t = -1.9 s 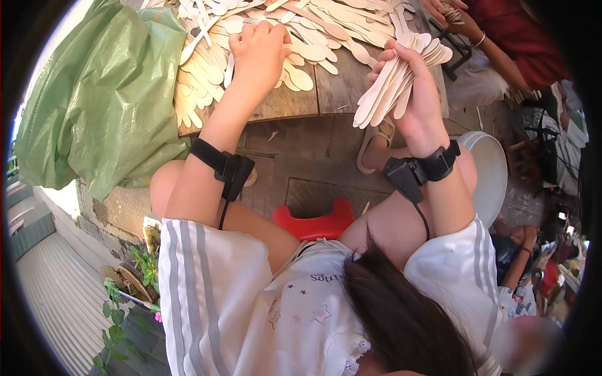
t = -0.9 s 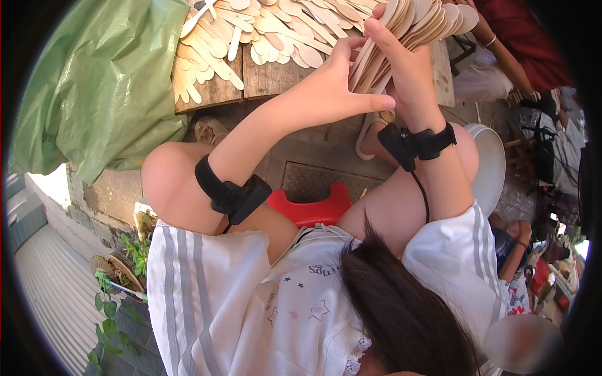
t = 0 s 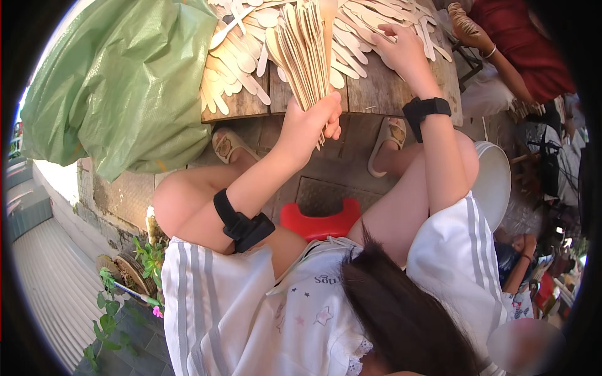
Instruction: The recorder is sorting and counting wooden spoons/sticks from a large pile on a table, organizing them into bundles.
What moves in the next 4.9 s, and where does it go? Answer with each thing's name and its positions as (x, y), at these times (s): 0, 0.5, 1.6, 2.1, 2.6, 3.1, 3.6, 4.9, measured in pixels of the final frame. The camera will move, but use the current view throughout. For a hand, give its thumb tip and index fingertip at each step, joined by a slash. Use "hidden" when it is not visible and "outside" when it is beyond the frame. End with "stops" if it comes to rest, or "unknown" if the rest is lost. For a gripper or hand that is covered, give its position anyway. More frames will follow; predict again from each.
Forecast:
bundle of wooden spoons: (306, 66) (287, 61) (337, 96) (349, 90) (344, 78) (336, 72) (326, 71) (345, 90)
wooden spoon: (369, 29) (371, 22) (341, 85) hidden hidden hidden hidden hidden
wooden spoon: hidden hidden (386, 50) (386, 50) (386, 50) (386, 50) (378, 49) (369, 99)
left hand: (339, 96)/(336, 97) (319, 80)/(322, 86) (366, 128)/(364, 137) (372, 131)/(368, 133) (369, 118)/(371, 121) (366, 116)/(362, 113) (348, 113)/(343, 114) (373, 116)/(369, 126)
right hand: (374, 35)/(380, 26) (402, 16)/(399, 17) (338, 51)/(344, 31) (377, 39)/(347, 32) (390, 37)/(334, 37) (340, 58)/(333, 43) (390, 67)/(397, 58) (378, 52)/(362, 43)

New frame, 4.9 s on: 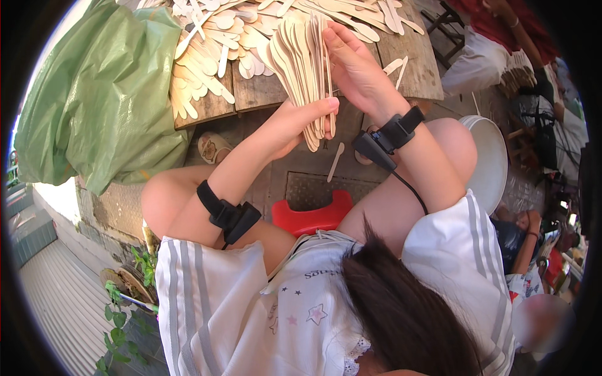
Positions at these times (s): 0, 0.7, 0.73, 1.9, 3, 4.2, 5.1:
bundle of wooden spoons: (304, 75) (251, 84) (242, 89) (222, 105) (236, 116) (184, 78) (196, 65)
wooden spoon: (336, 162) (336, 162) (336, 162) hidden hidden (374, 164) (203, 52)
left hand: (336, 97)/(335, 109) (284, 93)/(289, 95) (275, 95)/(281, 98) (251, 107)/(249, 116) (269, 120)/(266, 129) (239, 87)/(241, 94) (244, 87)/(246, 92)
right hand: (329, 30)/(315, 25) (319, 116)/(314, 112) (315, 131)/(310, 128) (360, 155)/(366, 147) (341, 145)/(351, 144) (410, 140)/(417, 144) (353, 24)/(357, 17)

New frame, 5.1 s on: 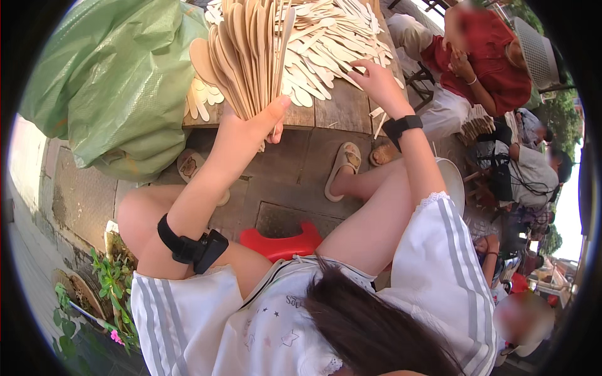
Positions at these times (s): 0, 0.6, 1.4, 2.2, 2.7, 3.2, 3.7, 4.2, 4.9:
bundle of wooden spoons: (249, 68) (277, 93) (274, 88) (263, 89) (280, 95) (284, 96) (289, 100) (291, 103) (294, 102)
wooden spoon: (282, 56) (308, 90) hidden hidden hidden hidden hidden hidden hidden
wooden spoon: (346, 75) (333, 74) hidden hidden hidden hidden hidden hidden hidden
wooden spoon: hidden hidden hidden hidden (348, 70) (347, 60) (323, 114) (307, 119) hidden
left hand: (285, 98)/(281, 104) (306, 125)/(298, 140) (303, 124)/(300, 124) (291, 119)/(287, 116) (307, 133)/(303, 129) (309, 137)/(304, 131) (309, 120)/(311, 121) (312, 129)/(310, 141) (316, 134)/(316, 141)
right hand: (353, 74)/(355, 69) (336, 70)/(326, 74) (265, 117)/(269, 76) (359, 71)/(357, 62) (368, 76)/(367, 72) (368, 62)/(369, 58) (340, 85)/(337, 71) (310, 85)/(309, 58) (281, 102)/(277, 71)

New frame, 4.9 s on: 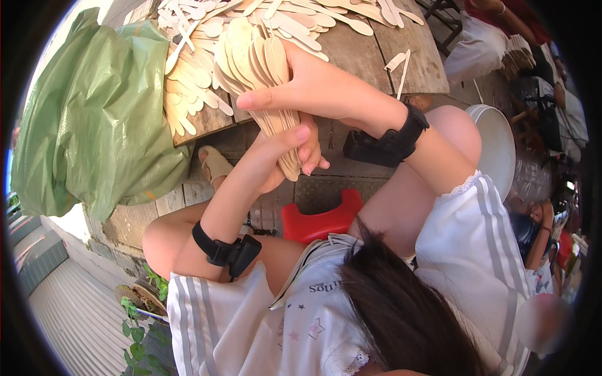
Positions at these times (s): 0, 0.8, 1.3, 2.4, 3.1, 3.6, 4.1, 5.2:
bundle of wooden spoons: (263, 94) (243, 96) (267, 92) (258, 96) (199, 87) (227, 82) (268, 91) (194, 90)
wooden spoon: hidden (361, 10) (303, 118) (286, 122) hidden hidden hidden hidden
wooden spoon: hidden hidden hidden hidden outside (315, 73) (293, 98) hidden
left hand: (304, 127)/(311, 131) (285, 119)/(281, 129) (297, 117)/(307, 134) (304, 130)/(300, 131) (251, 99)/(253, 95) (252, 89)/(270, 91) (304, 114)/(306, 123) (237, 87)/(249, 78)
right hand: (240, 108)/(235, 60) outside/(375, 1) (303, 90)/(298, 76) (306, 27)/(312, 23) outside (337, 14)/(330, 8) (288, 58)/(283, 25) (273, 70)/(286, 64)

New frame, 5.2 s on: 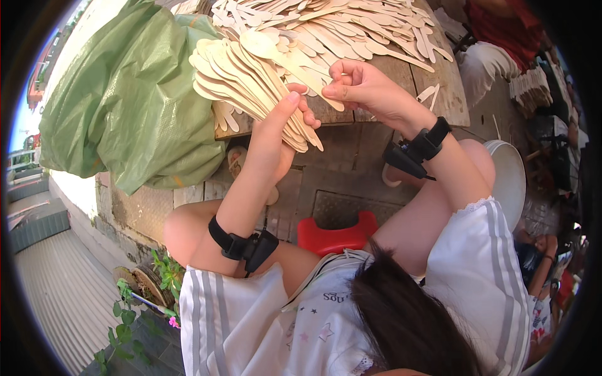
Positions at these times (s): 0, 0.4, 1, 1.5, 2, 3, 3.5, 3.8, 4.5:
bundle of wooden spoons: (252, 89) (255, 84) (268, 81) (268, 81) (269, 87) (254, 92) (243, 82) (254, 80) (259, 75)
wooden spoon: (292, 69) (290, 81) (304, 95) hidden hidden hidden hidden hidden hidden
wooden spoon: (399, 55) (399, 55) (400, 54) (383, 34) (324, 88) hidden hidden hidden hidden
wooden spoon: hidden hidden hidden hidden hidden (341, 52) (281, 54) (277, 74) hidden
left hand: (293, 94)/(303, 89) (294, 93)/(299, 81) (310, 101)/(313, 89) (322, 107)/(325, 98) (312, 97)/(317, 84) (297, 101)/(293, 87) (299, 88)/(289, 69) (306, 90)/(303, 78) (301, 93)/(300, 76)
right hand: (326, 86)/(336, 82) (317, 109)/(335, 102) (402, 54)/(400, 38) (387, 46)/(388, 42) (309, 79)/(309, 76) (359, 60)/(360, 57) (329, 75)/(329, 88) (319, 95)/(320, 109) (360, 82)/(369, 79)

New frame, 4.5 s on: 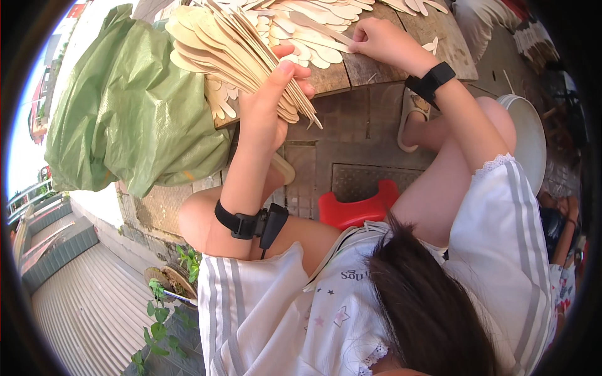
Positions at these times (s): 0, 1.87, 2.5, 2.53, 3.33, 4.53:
bundle of wooden spoons: (240, 58) (238, 62) (221, 65) (222, 64) (259, 66) (234, 71)
left hand: (284, 67)/(283, 51) (283, 64)/(279, 45) (253, 63)/(256, 54) (254, 62)/(257, 53) (300, 69)/(306, 60) (275, 73)/(282, 53)
right hand: (353, 47)/(363, 43) (305, 83)/(323, 90) (328, 26)/(334, 25) (329, 21)/(334, 20) (294, 20)/(293, 12) (312, 98)/(333, 98)

